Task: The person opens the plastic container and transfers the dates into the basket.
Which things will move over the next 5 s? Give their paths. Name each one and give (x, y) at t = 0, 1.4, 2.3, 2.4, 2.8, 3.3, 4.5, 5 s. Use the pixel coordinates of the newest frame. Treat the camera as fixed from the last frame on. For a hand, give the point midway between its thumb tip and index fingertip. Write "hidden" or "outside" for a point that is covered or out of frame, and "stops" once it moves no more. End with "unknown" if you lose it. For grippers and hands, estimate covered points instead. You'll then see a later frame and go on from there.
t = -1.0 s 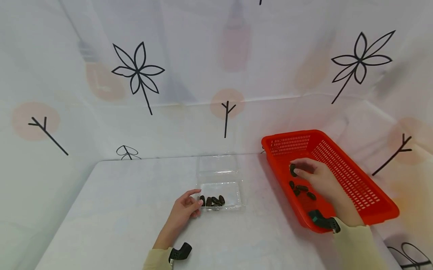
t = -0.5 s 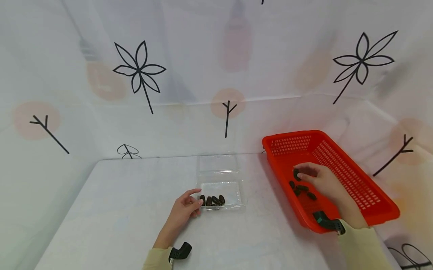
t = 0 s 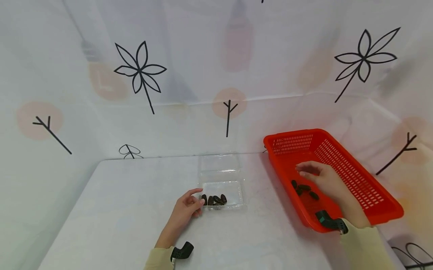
right hand: (305, 172) (287, 173) (259, 182) (256, 182) (242, 185) (230, 186) (227, 196) (228, 199)

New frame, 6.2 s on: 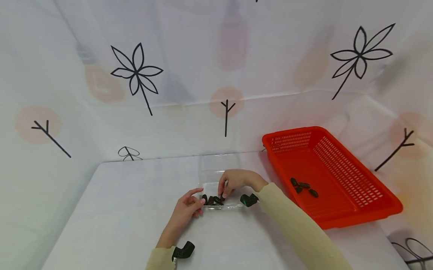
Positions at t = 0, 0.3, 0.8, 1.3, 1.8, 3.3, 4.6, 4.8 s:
dark brown date: (223, 197) (222, 196) (221, 191) (223, 185) (230, 179) (290, 168) (299, 192) (299, 192)
right hand: (228, 197) (228, 195) (227, 190) (229, 185) (236, 179) (296, 170) (306, 173) (307, 173)

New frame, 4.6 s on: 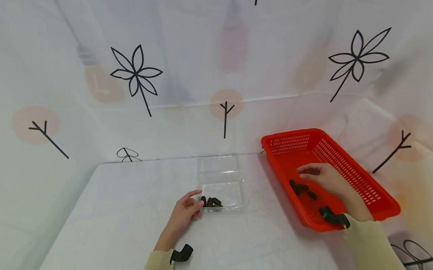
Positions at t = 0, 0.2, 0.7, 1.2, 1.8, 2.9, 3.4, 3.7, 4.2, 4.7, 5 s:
right hand: (305, 175) (306, 175) (303, 174) (295, 175) (273, 182) (234, 184) (226, 182) (222, 188) (220, 195) stops

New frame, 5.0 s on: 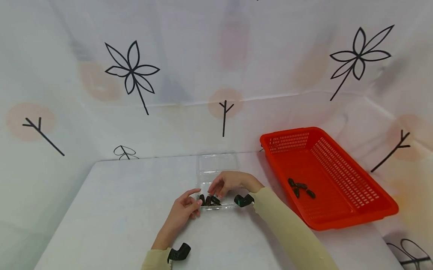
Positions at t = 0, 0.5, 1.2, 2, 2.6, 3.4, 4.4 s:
dark brown date: (215, 200) (217, 201) (219, 199) (214, 194) (216, 187) (226, 178) (276, 168)
right hand: (219, 197) (222, 201) (223, 200) (220, 194) (220, 186) (233, 178) (286, 168)

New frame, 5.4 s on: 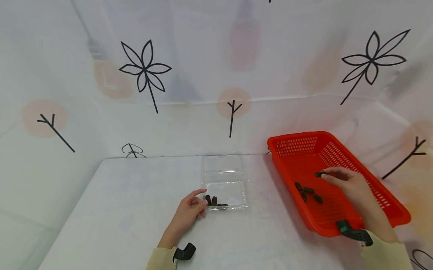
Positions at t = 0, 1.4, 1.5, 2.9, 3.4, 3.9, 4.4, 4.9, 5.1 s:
dark brown date: (319, 175) (317, 187) (320, 202) stops
right hand: (329, 174) (328, 181) (328, 180) (316, 169) (293, 169) (262, 174) (246, 180) (227, 188) (224, 191)

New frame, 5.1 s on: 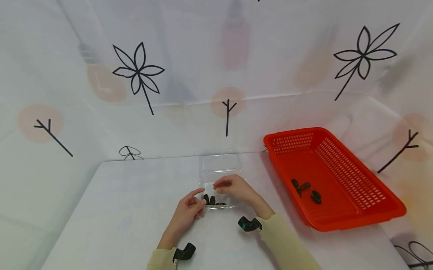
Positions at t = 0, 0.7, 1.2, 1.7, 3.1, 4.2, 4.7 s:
dark brown date: (212, 200) (213, 200) (213, 202) (212, 199) (231, 170) (290, 155) (306, 159)
right hand: (221, 190) (220, 200) (221, 203) (221, 198) (240, 169) (301, 154) (317, 159)

